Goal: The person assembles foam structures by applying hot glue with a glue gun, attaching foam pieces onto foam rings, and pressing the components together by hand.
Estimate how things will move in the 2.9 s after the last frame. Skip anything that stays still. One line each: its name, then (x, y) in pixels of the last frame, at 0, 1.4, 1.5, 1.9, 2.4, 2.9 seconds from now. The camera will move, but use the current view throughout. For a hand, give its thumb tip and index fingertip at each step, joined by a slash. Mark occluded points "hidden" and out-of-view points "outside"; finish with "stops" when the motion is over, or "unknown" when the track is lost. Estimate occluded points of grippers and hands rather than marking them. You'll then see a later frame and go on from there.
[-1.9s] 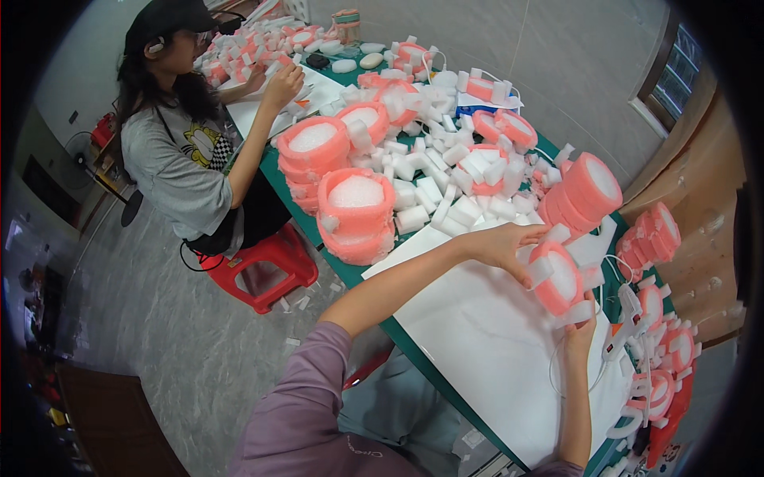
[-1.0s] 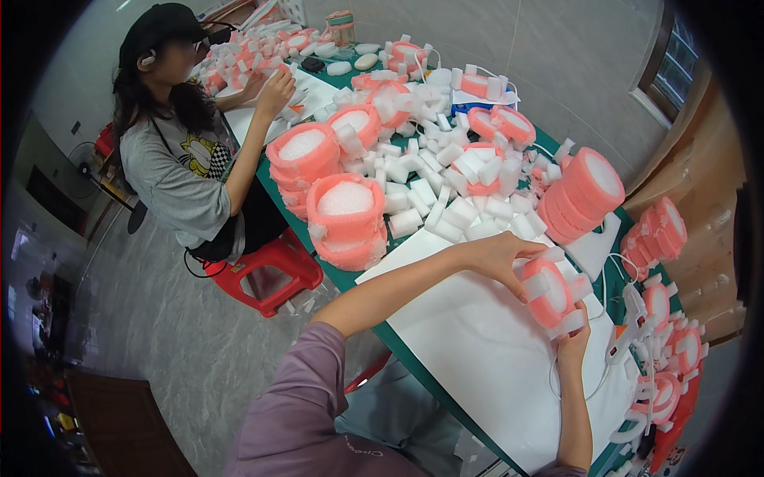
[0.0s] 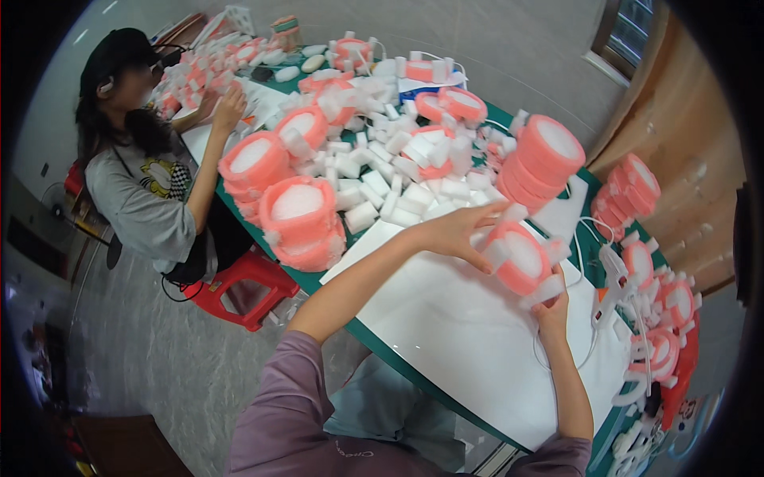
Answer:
pink foam ring with white blocks attached: (521, 258) (273, 72) (301, 98) (325, 118) stops
left hand: (486, 277)/(508, 210) (302, 85)/(274, 60) (307, 114)/(283, 83) (318, 118)/(312, 81) (446, 346)/(466, 325) (424, 340)/(442, 321)
right hand: (524, 305)/(549, 261) (533, 365)/(538, 336) (528, 369)/(533, 341) (532, 410)/(537, 393) (697, 350)/(703, 342) (676, 352)/(684, 346)

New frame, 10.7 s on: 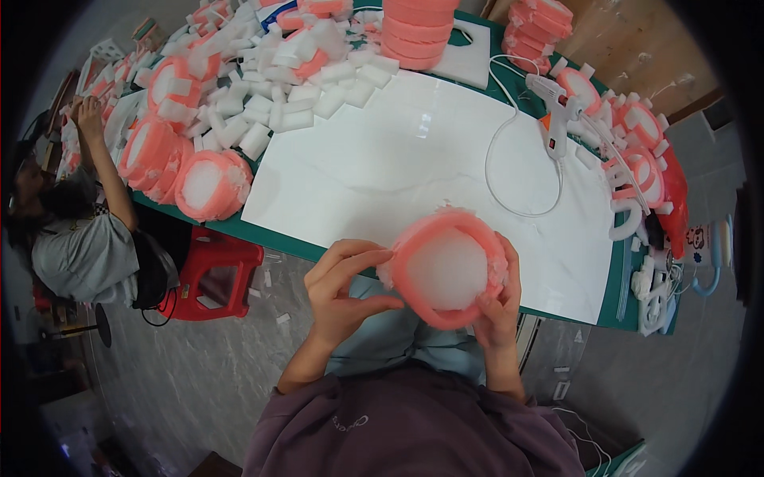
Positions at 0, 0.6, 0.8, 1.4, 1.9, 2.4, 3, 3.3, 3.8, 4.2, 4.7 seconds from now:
pink foam ring with white base: (448, 268) (433, 266) (436, 265) (428, 236) (441, 240) (451, 226) (467, 230) (465, 235) (466, 234) (467, 231) (462, 228)
left hand: (399, 292)/(385, 251) (364, 265)/(360, 245) (372, 250)/(374, 234) (373, 245)/(371, 224) (422, 271)/(424, 265) (434, 251)/(428, 244) (403, 246)/(404, 241) (335, 244)/(338, 236) (197, 104)/(180, 89) (278, 125)/(262, 99) (443, 264)/(425, 213)
right hand: (476, 295)/(492, 233) (461, 290)/(483, 228) (460, 292)/(488, 234) (459, 249)/(468, 207) (421, 268)/(420, 218) (417, 261)/(436, 199) (452, 257)/(449, 219) (447, 277)/(449, 243) (443, 275)/(432, 242) (482, 246)/(505, 207) (485, 236)/(503, 201)

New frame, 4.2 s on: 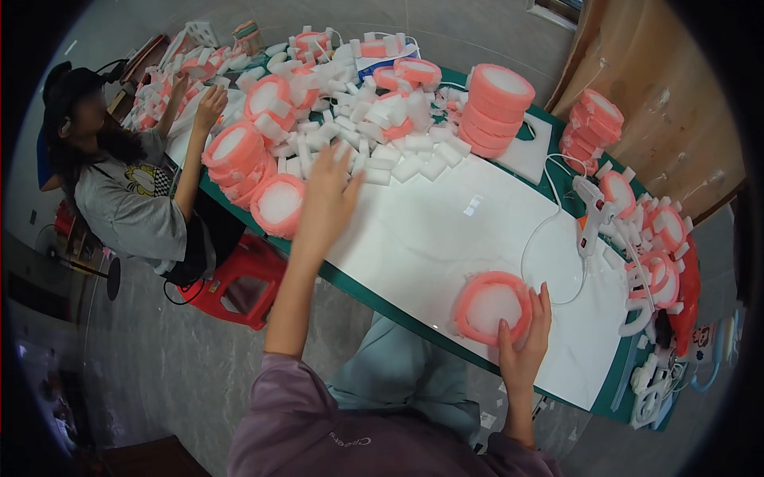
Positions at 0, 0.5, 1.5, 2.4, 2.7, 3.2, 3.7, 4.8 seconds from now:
pink foam ring with white base: (493, 308) (487, 305) (451, 335) (436, 347) (435, 349) (429, 342) (432, 333) (467, 304)
left hand: (361, 179)/(353, 152) (467, 330)/(463, 285) (439, 362)/(425, 301) (427, 357)/(423, 303) (427, 355)/(428, 319) (425, 357)/(425, 322) (427, 355)/(414, 297) (459, 328)/(448, 277)
right hand: (502, 323)/(528, 293) (507, 315)/(529, 288) (472, 354)/(484, 317) (458, 359)/(471, 317) (455, 355)/(471, 321) (456, 347)/(465, 315) (466, 335)/(473, 301) (484, 320)/(508, 286)

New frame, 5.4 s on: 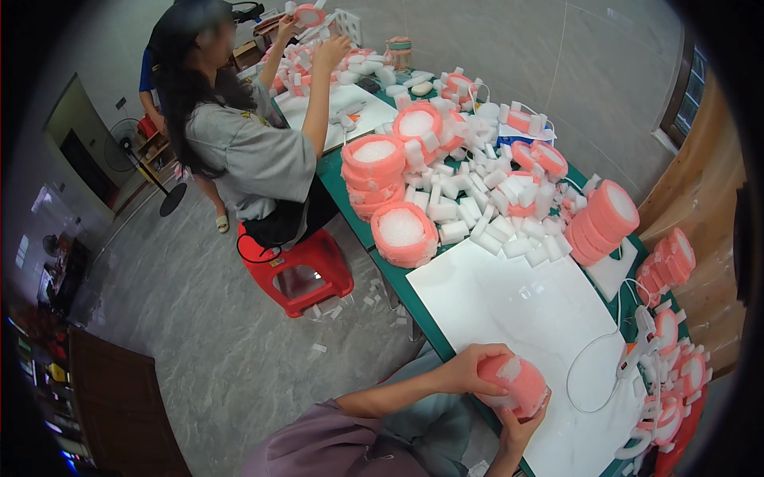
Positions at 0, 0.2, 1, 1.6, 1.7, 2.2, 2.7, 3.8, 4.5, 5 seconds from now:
pink foam ring with white base: (511, 385) (509, 384) (512, 382) (512, 384) (511, 386) (523, 377) (526, 383) (538, 376) (532, 374) (553, 373)
left hand: (504, 394)/(514, 364) (500, 393)/(512, 365) (505, 391)/(512, 363) (502, 395)/(507, 368) (501, 399)/(506, 370) (511, 392)/(517, 358) (513, 397)/(525, 361) (507, 389)/(525, 349) (509, 385)/(514, 329) (462, 404)/(459, 338)
right hand: (504, 407)/(535, 382) (505, 408)/(535, 380) (512, 406)/(547, 378) (511, 402)/(546, 381) (512, 402)/(546, 381) (512, 400)/(549, 382) (525, 404)/(552, 384) (550, 395)/(553, 373) (533, 398)/(558, 378) (479, 411)/(495, 400)

